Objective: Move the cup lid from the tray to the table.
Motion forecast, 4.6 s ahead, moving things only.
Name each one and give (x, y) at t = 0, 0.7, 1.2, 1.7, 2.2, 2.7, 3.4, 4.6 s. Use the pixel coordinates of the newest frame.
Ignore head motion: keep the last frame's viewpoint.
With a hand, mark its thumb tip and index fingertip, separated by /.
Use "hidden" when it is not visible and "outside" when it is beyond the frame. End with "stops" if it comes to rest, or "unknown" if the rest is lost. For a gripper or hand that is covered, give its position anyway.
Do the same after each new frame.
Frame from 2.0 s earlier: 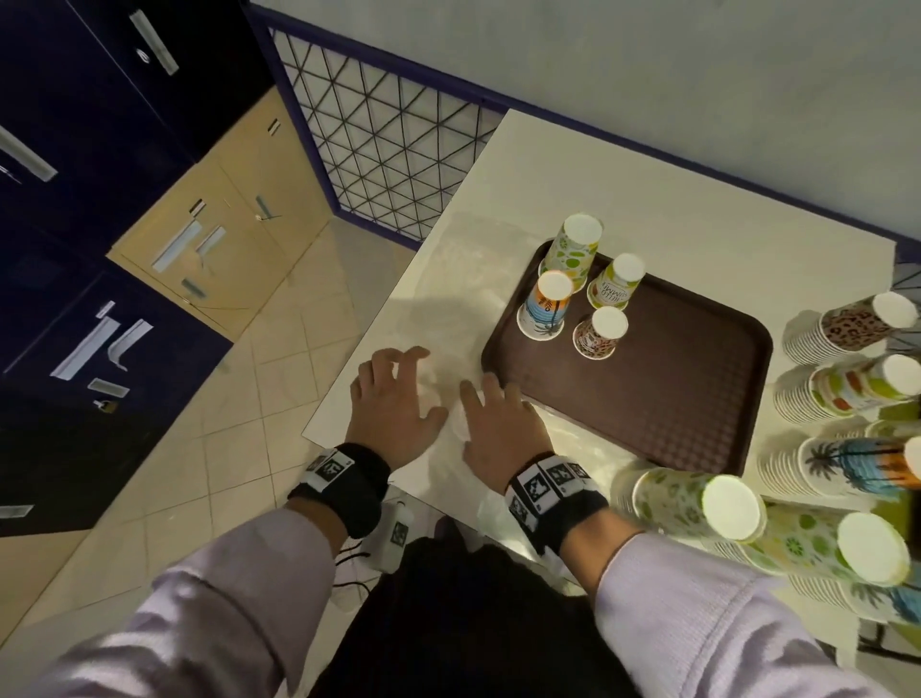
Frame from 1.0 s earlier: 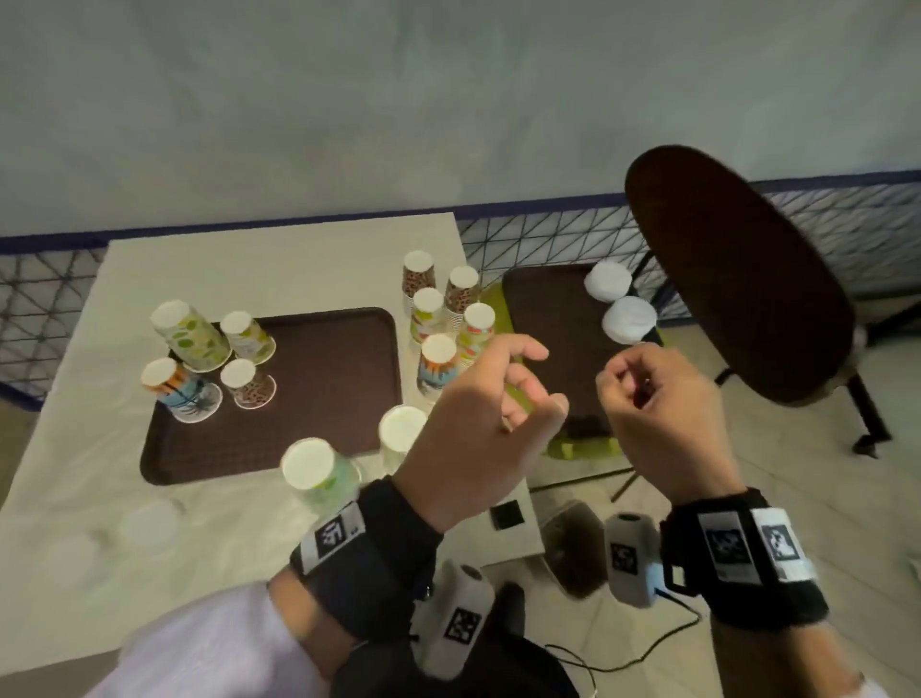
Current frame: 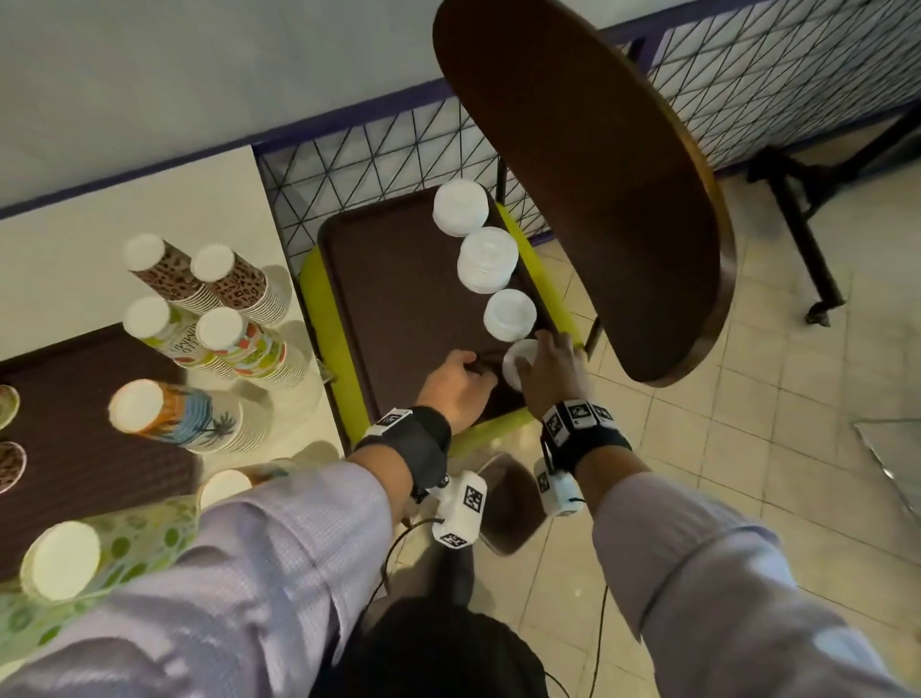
stack of small white lids: (520, 363) (498, 375) (460, 357) (448, 364) (439, 364) (407, 352) outside outside
stack of small white lids: (509, 314) (509, 314) (509, 314) (503, 315) (493, 329) (475, 346) (113, 439) outside
left hand: (492, 372)/(474, 357) (491, 365)/(481, 368) (459, 329)/(454, 350) (442, 341)/(433, 353) (433, 341)/(424, 352) (393, 322)/(392, 321) outside outside
right hand: (521, 360)/(539, 344) (494, 371)/(517, 353) (478, 327)/(466, 330) (503, 297)/(520, 277) (484, 327)/(516, 300) (466, 329)/(470, 313) outside outside

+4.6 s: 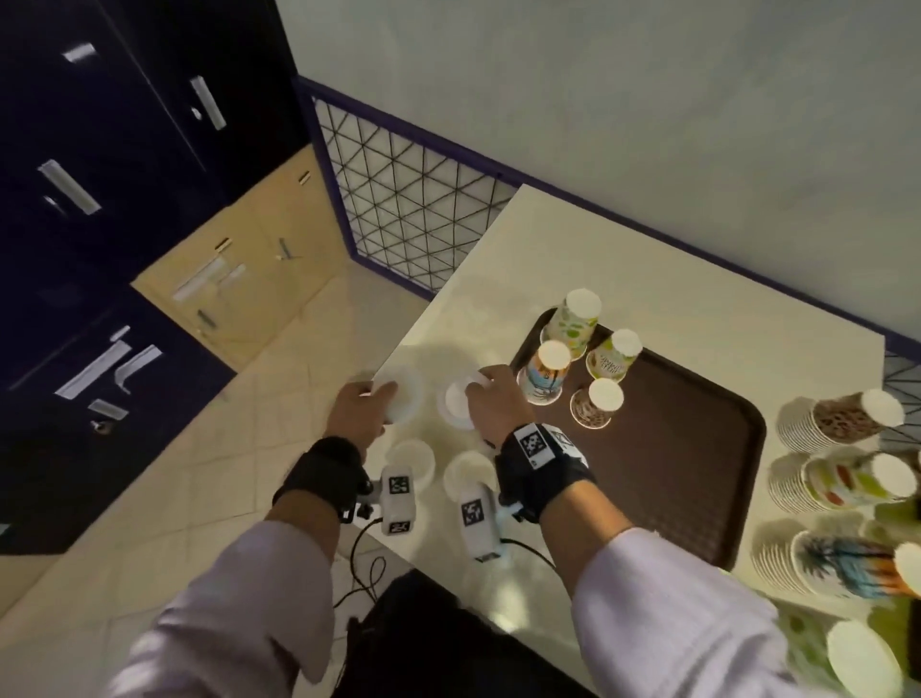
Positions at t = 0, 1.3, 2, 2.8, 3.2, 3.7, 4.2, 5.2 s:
stack of small white lids: (399, 394) (394, 416) (467, 453) (785, 612) hidden hidden hidden hidden
stack of small white lids: (460, 400) (435, 415) (442, 413) (442, 413) hidden hidden hidden hidden
left hand: (392, 381)/(383, 387) (384, 407)/(365, 407) (444, 341)/(445, 343) outside outside outside outside outside
right hand: (474, 386)/(481, 371) (429, 426)/(444, 396) (462, 395)/(485, 359) outside outside outside outside outside

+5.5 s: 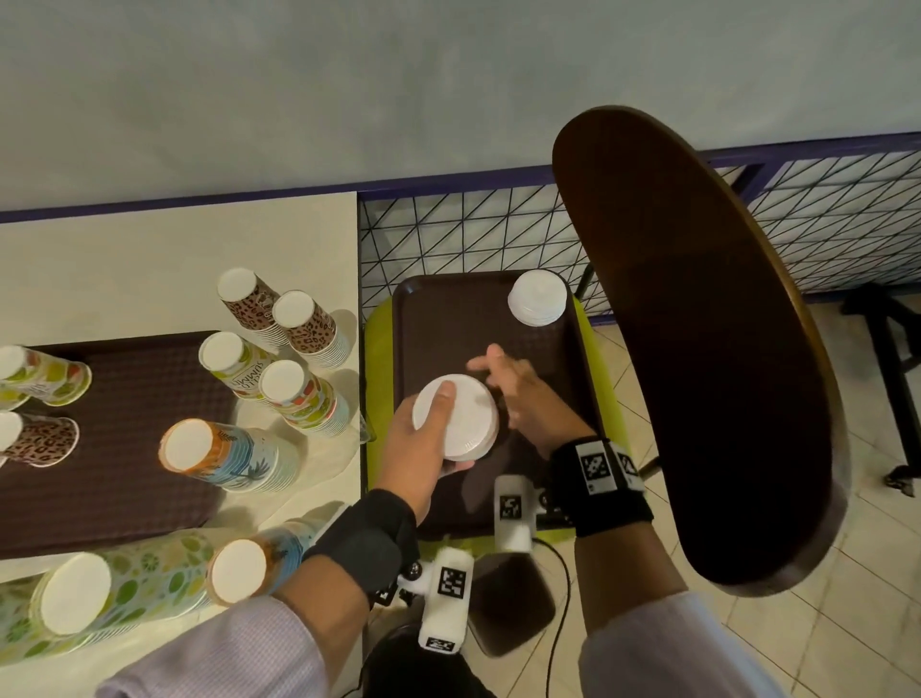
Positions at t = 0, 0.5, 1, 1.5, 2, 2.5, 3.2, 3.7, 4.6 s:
stack of large white lids: (456, 416) (448, 443) (445, 452) (447, 442) (372, 454) outside outside outside outside
stack of large white lids: (537, 296) (532, 298) (518, 312) (513, 336) (520, 356) (283, 463) outside outside outside
left hand: (442, 386)/(446, 389) (443, 412)/(438, 412) (441, 418)/(433, 418) (446, 407)/(433, 411) (368, 407)/(377, 396) outside outside outside outside
right hand: (490, 371)/(473, 362) (541, 287)/(551, 270) (512, 313)/(547, 284) (499, 333)/(545, 312) (515, 332)/(551, 324) (218, 458)/(248, 399) outside outside outside

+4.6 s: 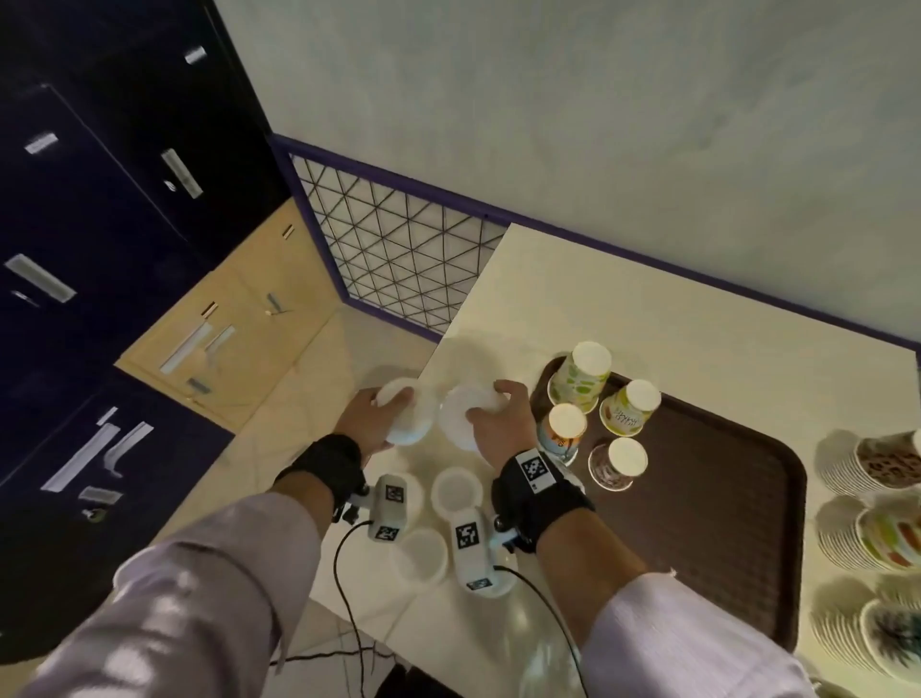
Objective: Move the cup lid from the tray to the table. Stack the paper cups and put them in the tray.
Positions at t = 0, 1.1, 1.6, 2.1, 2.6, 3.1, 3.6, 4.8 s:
stack of large white lids: (406, 410) (420, 429) (422, 433) (412, 427) stops
stack of green citrus-print paper cups: outside outside outside outside outside outside outside (739, 696)
left hand: (412, 388)/(405, 393) (420, 409)/(401, 410) (419, 410)/(399, 416) (398, 388)/(375, 383) (522, 492)/(524, 452) outside/(726, 644) outside/(736, 687) outside/(739, 676)
right hand: (473, 410)/(495, 385) (477, 411)/(492, 391) (479, 416)/(493, 384) (472, 435)/(475, 399) (616, 593)/(595, 577) outside outside/(757, 680) outside/(807, 696)

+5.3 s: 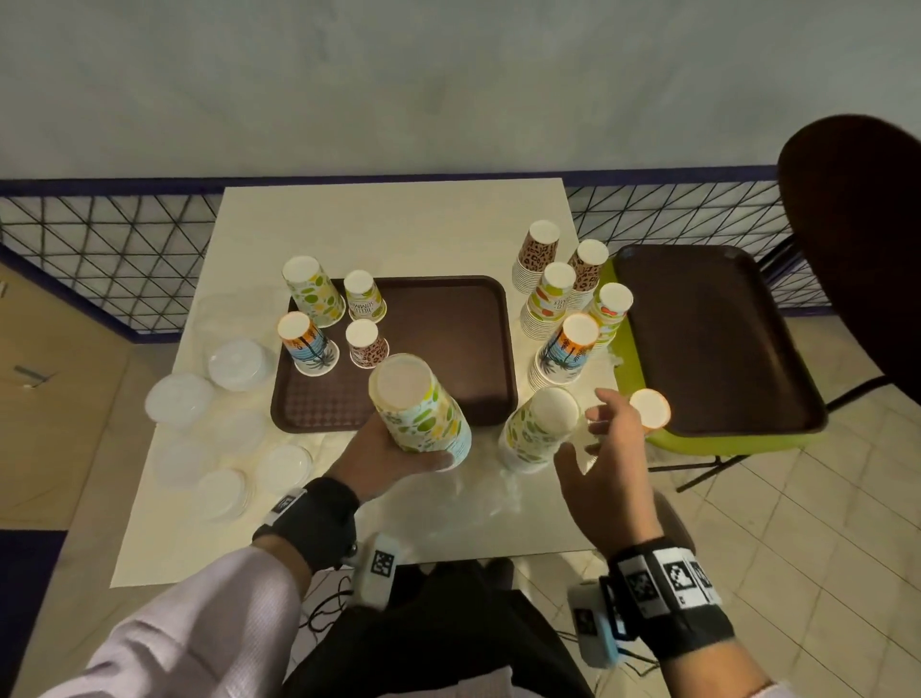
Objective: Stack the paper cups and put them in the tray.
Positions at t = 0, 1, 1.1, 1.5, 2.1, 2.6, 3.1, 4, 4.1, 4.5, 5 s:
stack of green citrus-print paper cups: (420, 412) (422, 398) (422, 397) (391, 392) (203, 373) (122, 348) (140, 334) (192, 304) (203, 297) (259, 246) (271, 193)
stack of green citrus-print paper cups: (540, 427) (526, 424) (521, 423) (539, 406) (405, 219) (305, 184) (293, 232) (311, 290) stops
left hand: (446, 463)/(434, 412) (451, 446)/(441, 402) (451, 445)/(440, 399) (433, 440)/(419, 391) (279, 417)/(256, 366) (179, 388)/(177, 343) (190, 366)/(186, 329) (241, 336)/(229, 304) (258, 341)/(234, 298) (268, 344)/(218, 280) (302, 414)/(293, 385)
right hand: (560, 449)/(594, 393) (502, 457)/(545, 404) (502, 460)/(542, 401) (505, 453)/(534, 405) (349, 278)/(384, 236) (260, 223)/(304, 185) (258, 265)/(296, 229) (234, 297)/(239, 259) (215, 324)/(221, 272) (240, 295)/(262, 244) (246, 227)/(284, 181)

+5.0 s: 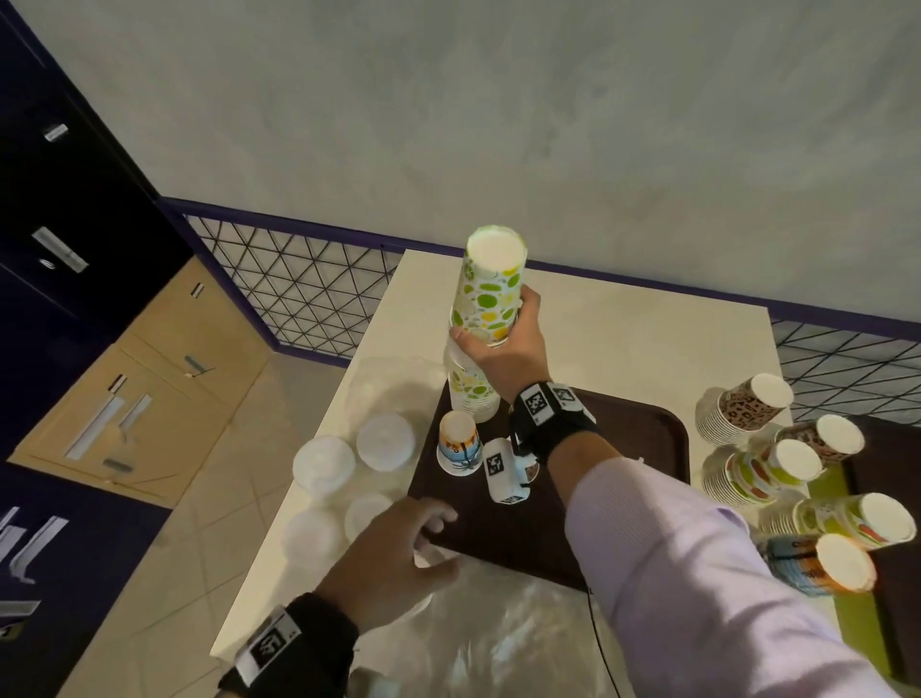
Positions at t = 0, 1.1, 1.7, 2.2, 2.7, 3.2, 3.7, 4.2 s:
stack of green citrus-print paper cups: (486, 298) (475, 333) stops
stack of palm-print paper cups: outside outside outside outside (793, 624) (727, 590) (707, 582) (644, 558)
stack of palm-print paper cups: (813, 564) (813, 564) (813, 564) (813, 564) (813, 564) (795, 569) (791, 554) (803, 553)
left hand: (465, 564)/(460, 520) outside/(751, 614) outside/(810, 651) outside/(869, 668) outside/(782, 604) (773, 668)/(707, 564) (752, 660)/(690, 555) (687, 630)/(636, 540)
right hand: (455, 330)/(503, 289) outside outside/(874, 668) outside/(859, 677) outside/(887, 622) (768, 591)/(813, 544) (753, 585)/(799, 537) (756, 588)/(799, 533)

